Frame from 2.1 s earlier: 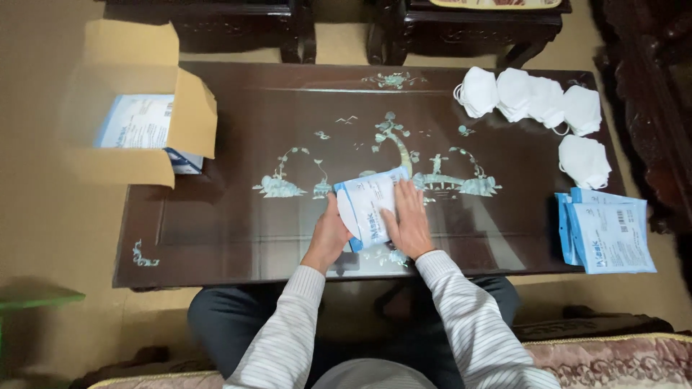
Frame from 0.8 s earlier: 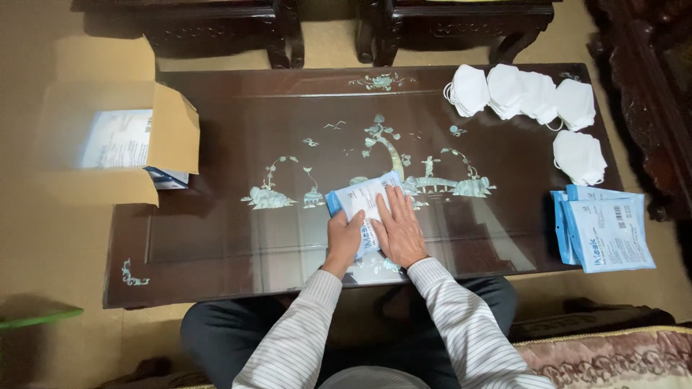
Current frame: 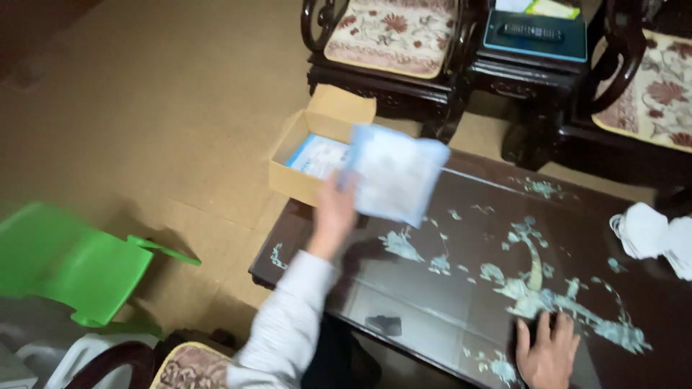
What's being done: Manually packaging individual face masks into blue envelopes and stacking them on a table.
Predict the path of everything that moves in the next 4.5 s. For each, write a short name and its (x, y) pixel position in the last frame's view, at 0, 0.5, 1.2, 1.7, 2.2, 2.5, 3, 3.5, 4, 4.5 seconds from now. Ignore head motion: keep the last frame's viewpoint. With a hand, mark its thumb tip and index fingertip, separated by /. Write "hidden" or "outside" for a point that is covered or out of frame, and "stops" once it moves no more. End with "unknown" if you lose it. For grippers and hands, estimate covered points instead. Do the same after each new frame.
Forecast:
blue and white mask envelope: (394, 175) (327, 153) (309, 142) stops
stack of white face masks: outside outside outside outside outside (642, 285) (432, 242) (354, 218) (349, 221) (349, 221)
white folded face mask: hidden hidden hidden hidden hidden hidden hidden hidden (434, 257) (467, 267)
left hand: (354, 177)/(356, 176) (318, 154)/(317, 133) (417, 228)/(413, 206) (451, 250)/(441, 230) (440, 257)/(428, 236) (447, 254)/(438, 235) (429, 251)/(414, 244) (351, 226)/(332, 214) (422, 262)/(414, 252) (466, 282)/(459, 280)

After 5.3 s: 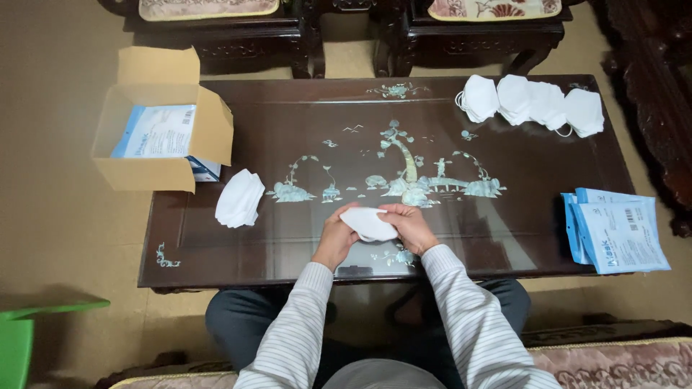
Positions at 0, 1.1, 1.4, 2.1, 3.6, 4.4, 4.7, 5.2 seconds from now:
blue and white mask envelope: (623, 236) (621, 231) (539, 182) (464, 198) (388, 213) (386, 215) (398, 213) (473, 200)
left hand: (358, 212)/(358, 206) (365, 212)/(359, 210) (365, 213)/(361, 210) (361, 213)/(362, 214) (380, 211)/(374, 209) (369, 209)/(361, 217) (334, 211)/(331, 208) (270, 196)/(267, 195)
right hand: (378, 214)/(379, 208) (595, 270)/(608, 254) (527, 218)/(527, 204) (432, 207)/(438, 205) (384, 216)/(390, 195) (376, 220)/(380, 199) (379, 218)/(390, 198) (452, 198)/(461, 184)

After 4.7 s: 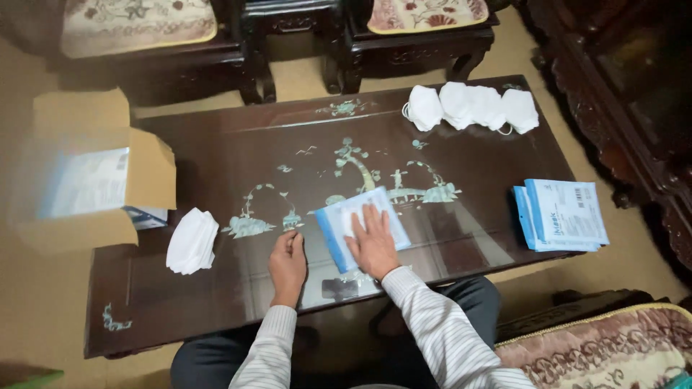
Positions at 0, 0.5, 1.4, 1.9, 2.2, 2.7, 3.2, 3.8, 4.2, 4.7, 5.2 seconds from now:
blue and white mask envelope: (363, 228) (434, 204) (429, 206) (430, 205) (430, 205) (430, 205) (430, 205) (420, 209) (373, 224) (358, 234) (359, 231)
white folded face mask: hidden hidden (265, 218) (322, 214) (322, 213) (326, 241) (322, 235) (327, 238) (341, 245) (326, 247) hidden
left hand: (298, 237)/(294, 234) (227, 232)/(223, 231) (255, 235)/(247, 231) (322, 227)/(320, 228) (320, 228)/(320, 230) (307, 227)/(311, 221) (319, 229)/(314, 228) (322, 230)/(322, 229) (339, 240)/(336, 239) (325, 223)/(325, 233) (354, 231)/(344, 230)
right hand: (345, 237)/(353, 214) (414, 205)/(421, 190) (388, 207)/(398, 194) (329, 227)/(329, 228) (328, 228)/(330, 228) (334, 231)/(336, 223) (407, 201)/(410, 191) (396, 220)/(399, 221) (363, 233)/(365, 231) (358, 235)/(363, 214) (357, 237)/(360, 213)

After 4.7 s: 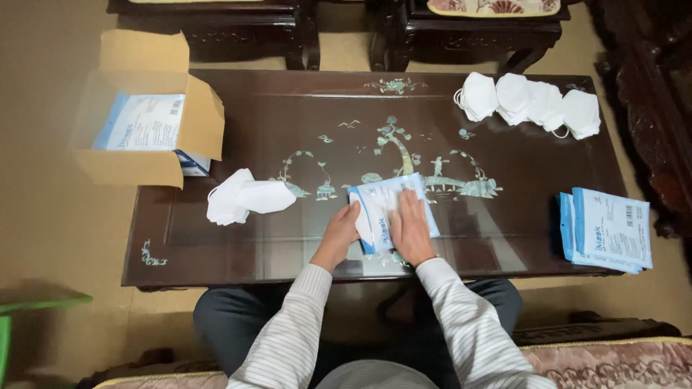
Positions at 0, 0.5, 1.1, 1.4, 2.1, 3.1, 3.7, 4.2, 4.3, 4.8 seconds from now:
blue and white mask envelope: (394, 212) (393, 210) (391, 210) (391, 211) (465, 202) stops
white folded face mask: (267, 197) (267, 197) (267, 197) (267, 197) (267, 194) (362, 197) (356, 194) (355, 210) stops
left hand: (367, 193)/(361, 205) (390, 209)/(378, 207) (384, 207)/(370, 208) (383, 206)/(362, 208) (265, 215)/(270, 189) (354, 193)/(354, 195) (355, 210)/(352, 209) (320, 189)/(347, 195) (349, 196)/(351, 197) (355, 201)/(353, 201)
right hand: (392, 214)/(400, 193) (390, 216)/(396, 192) (387, 217)/(392, 195) (384, 219)/(388, 197) (451, 199)/(462, 183) (363, 199)/(364, 204) (364, 208)/(364, 206) (369, 206)/(375, 199) (367, 203)/(373, 197) (432, 202)/(453, 192)

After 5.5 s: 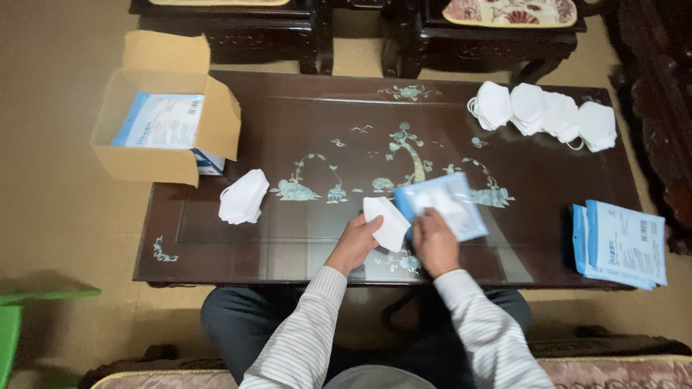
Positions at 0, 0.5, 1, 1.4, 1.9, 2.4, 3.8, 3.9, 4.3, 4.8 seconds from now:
blue and white mask envelope: (441, 211) (410, 218) (405, 219) (406, 218) (405, 220) (416, 217) (477, 207) stops
white folded face mask: hidden hidden hidden hidden hidden hidden (247, 190) (250, 189) (361, 204) (368, 203)
left hand: (385, 214)/(384, 212) (380, 221)/(376, 219) (402, 214)/(380, 215) (395, 219)/(387, 219) (398, 214)/(383, 216) (357, 214)/(352, 212) (239, 208)/(229, 204) (242, 203)/(237, 202) (349, 211)/(347, 212) (364, 198)/(361, 201)
right hand: (415, 221)/(418, 219) (386, 230)/(389, 226) (406, 220)/(415, 198) (404, 222)/(412, 200) (398, 224)/(403, 202) (403, 220)/(411, 200) (466, 207)/(475, 192) (463, 204)/(477, 190) (455, 203)/(467, 190) (373, 204)/(376, 204)

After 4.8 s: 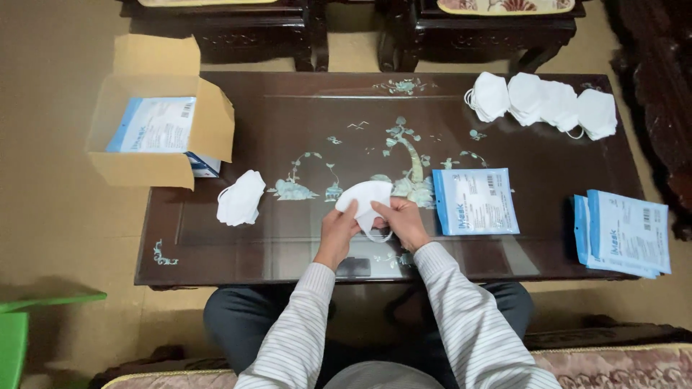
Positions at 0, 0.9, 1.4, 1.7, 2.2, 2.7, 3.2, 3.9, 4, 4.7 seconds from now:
blue and white mask envelope: (476, 201) (476, 201) (476, 201) (477, 201) (457, 204) (393, 211) (388, 211) (389, 210) (389, 210) (468, 196)
white folded face mask: (364, 202) (373, 225) (363, 210) (367, 211) (376, 217) (358, 218) hidden hidden hidden hidden
left hand: (360, 197)/(358, 200) (364, 219)/(367, 216) (363, 205)/(360, 205) (367, 205)/(362, 204) (375, 210)/(373, 208) (362, 213)/(360, 213) (386, 203)/(374, 202) (380, 205)/(368, 205) (381, 206)/(373, 209) (338, 209)/(340, 208)
right hand: (370, 203)/(373, 203) (394, 200)/(382, 203) (399, 198)/(407, 192) (441, 205)/(458, 193) (438, 209)/(443, 206) (369, 227)/(375, 221) (387, 216)/(396, 192) (384, 218)/(389, 194) (382, 219)/(388, 195) (456, 196)/(468, 179)

